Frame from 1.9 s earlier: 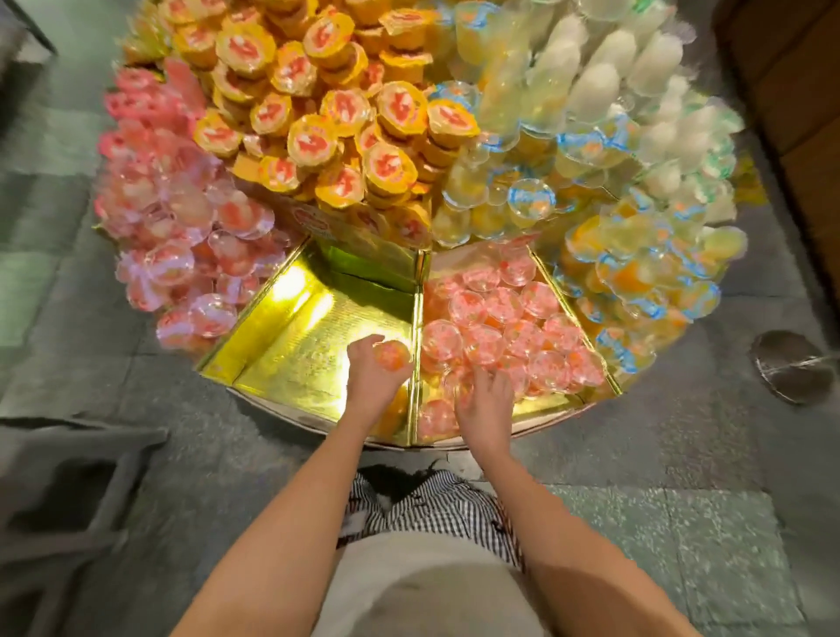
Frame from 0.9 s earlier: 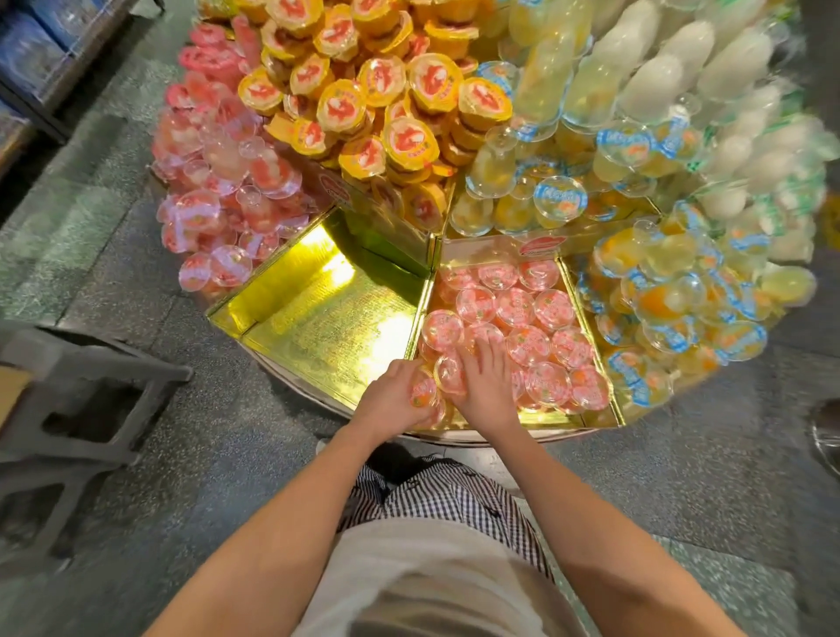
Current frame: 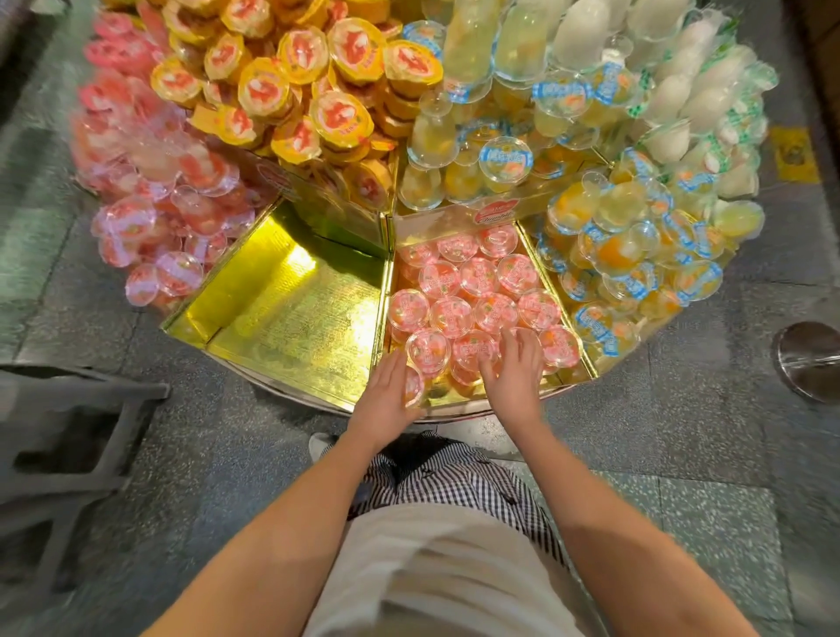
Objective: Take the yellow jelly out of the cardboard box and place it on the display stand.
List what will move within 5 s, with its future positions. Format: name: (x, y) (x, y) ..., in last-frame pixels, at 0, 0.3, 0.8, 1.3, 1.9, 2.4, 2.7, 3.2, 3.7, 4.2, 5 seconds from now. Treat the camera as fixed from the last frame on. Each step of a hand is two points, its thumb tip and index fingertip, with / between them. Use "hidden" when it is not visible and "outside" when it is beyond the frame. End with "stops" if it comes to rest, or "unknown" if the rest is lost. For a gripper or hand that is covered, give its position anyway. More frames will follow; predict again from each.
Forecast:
left hand: (426, 404)/(401, 346) (428, 398)/(399, 341) (278, 366)/(249, 335) outside outside outside outside outside outside outside outside
right hand: (485, 353)/(504, 330) (472, 353)/(494, 331) (321, 351)/(333, 324) (4, 453)/(29, 413) outside outside outside outside outside outside outside

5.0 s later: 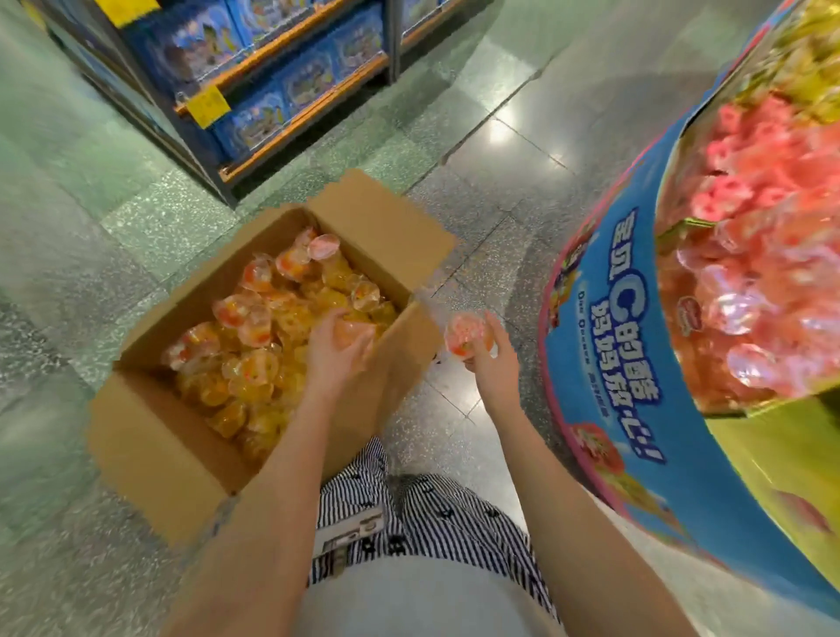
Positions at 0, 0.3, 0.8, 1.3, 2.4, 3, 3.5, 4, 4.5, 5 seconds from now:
pink-lidded fruit jelly cup: (350, 334) (542, 394) (834, 517) outside outside outside outside outside hidden hidden
pink-lidded fruit jelly cup: (467, 335) (636, 433) outside outside outside outside outside outside hidden hidden
left hand: (369, 330)/(351, 313) (566, 405)/(548, 382) outside/(827, 477) outside outside outside outside outside (784, 497)/(758, 465) (532, 528)/(496, 511)
right hand: (472, 333)/(480, 310) (660, 443)/(671, 414) outside outside outside outside outside outside outside (605, 468)/(593, 430)

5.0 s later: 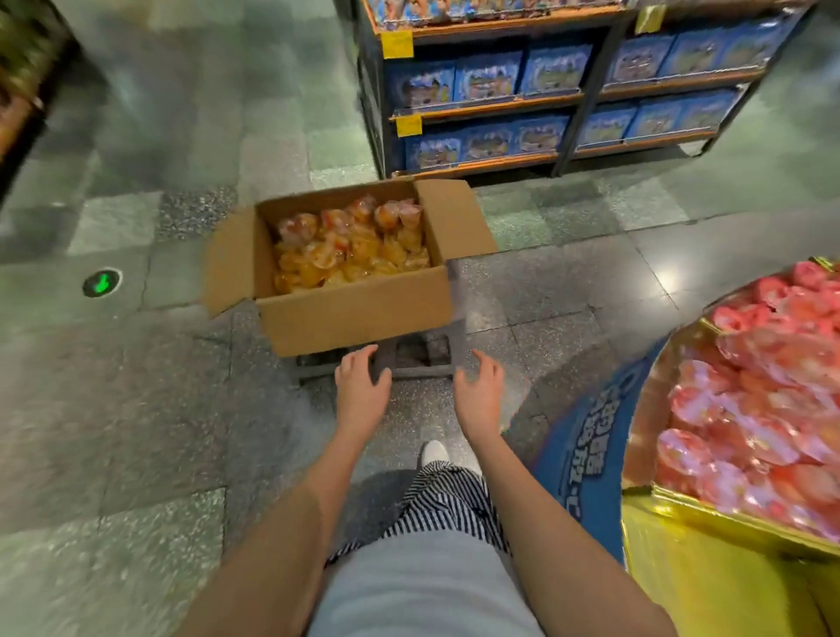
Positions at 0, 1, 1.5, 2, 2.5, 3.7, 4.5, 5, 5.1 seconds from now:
pink-lidded fruit jelly cup: (387, 215) (387, 215) (385, 214) (383, 220) (371, 209) (477, 364) outside outside outside
pink-lidded fruit jelly cup: (409, 213) (409, 213) (408, 211) (407, 207) (413, 192) (525, 450) outside outside outside
left hand: (384, 365)/(372, 345) (377, 201)/(368, 204) (383, 195)/(378, 201) (389, 209)/(374, 205) (365, 182)/(361, 195) (488, 383)/(469, 346) outside outside outside
right hand: (461, 368)/(474, 349) (408, 209)/(415, 210) (404, 207)/(420, 204) (401, 202)/(412, 202) (409, 194)/(418, 183) (513, 451)/(542, 443) outside outside outside

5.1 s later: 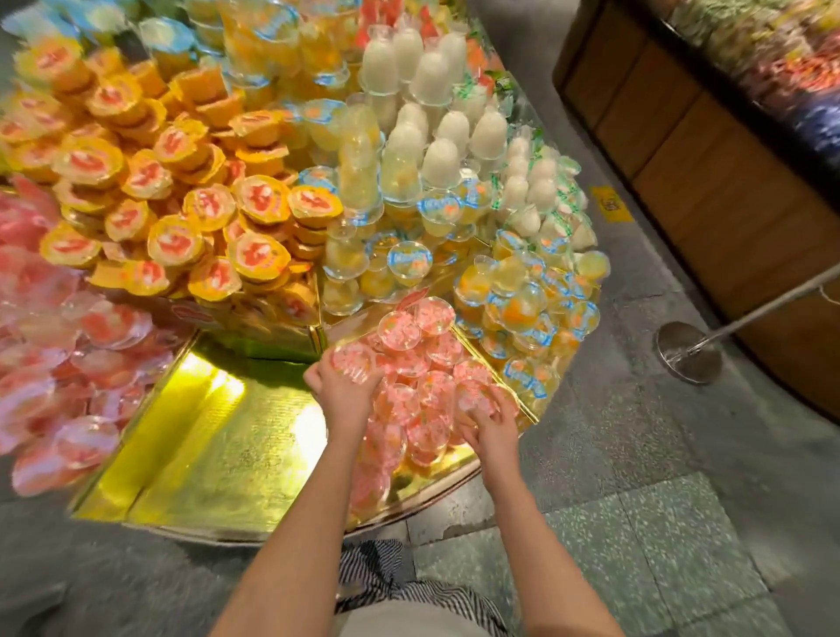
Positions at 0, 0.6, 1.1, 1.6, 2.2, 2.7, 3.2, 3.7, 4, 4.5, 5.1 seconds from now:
pink-lidded fruit jelly cup: (474, 401) (465, 344) (459, 348) (456, 349) (456, 363) stops
left hand: (381, 368)/(334, 350) (387, 355)/(340, 340) (385, 353)/(338, 339) (364, 364)/(324, 353) (367, 581)/(346, 552) outside outside outside outside outside outside
right hand: (470, 410)/(483, 384) (460, 358)/(475, 334) (454, 365)/(466, 335) (445, 363)/(471, 330) (435, 586)/(462, 543) outside outside outside outside outside outside

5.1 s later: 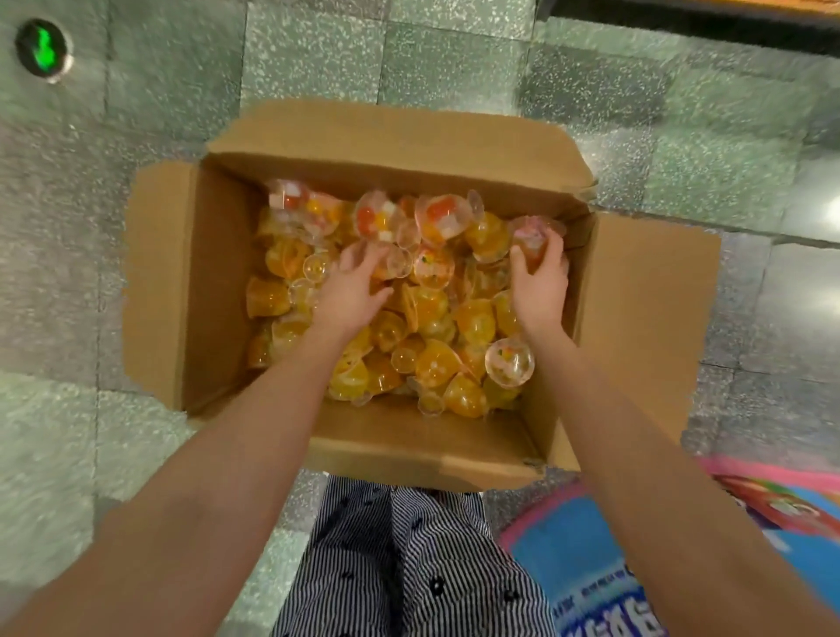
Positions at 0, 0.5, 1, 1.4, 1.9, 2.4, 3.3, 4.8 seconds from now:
pink-lidded fruit jelly cup: (386, 263) (382, 271) (380, 362) (254, 591) outside outside outside outside
pink-lidded fruit jelly cup: (534, 238) (530, 262) (513, 401) outside outside outside outside outside
left hand: (390, 286)/(385, 244) (388, 279)/(385, 254) (403, 370)/(388, 326) (273, 608)/(271, 544) outside outside outside outside
right hand: (518, 248)/(542, 228) (508, 264)/(531, 257) (488, 410)/(514, 385) outside outside outside outside outside

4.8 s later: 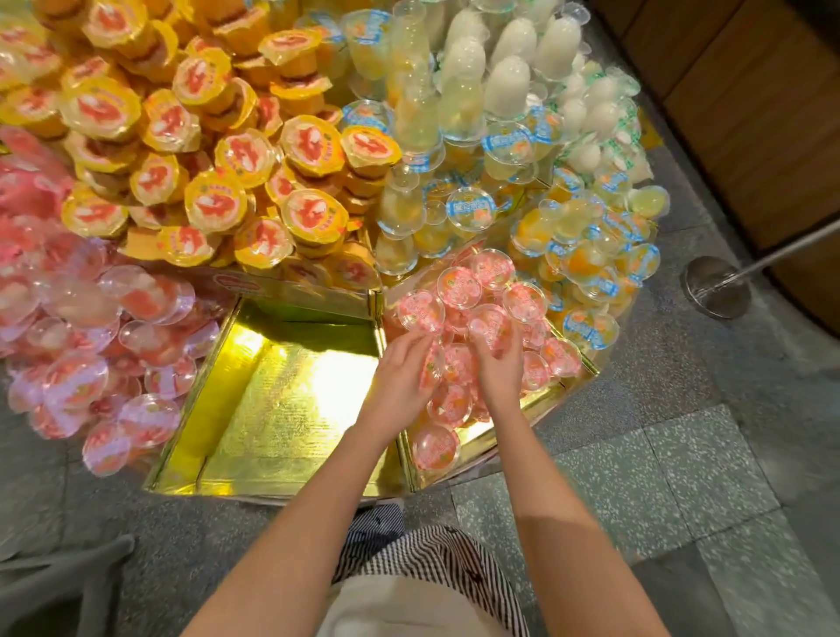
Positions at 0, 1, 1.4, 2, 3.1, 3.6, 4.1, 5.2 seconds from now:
pink-lidded fruit jelly cup: (427, 361) (457, 350) (457, 351) (457, 351) hidden hidden hidden hidden
left hand: (436, 381)/(429, 327) (450, 372)/(451, 321) (459, 376)/(454, 321) (384, 531)/(363, 484) outside outside outside outside
right hand: (474, 330)/(510, 316) (489, 335)/(504, 313) (500, 345)/(520, 330) (464, 513)/(481, 479) outside outside outside outside

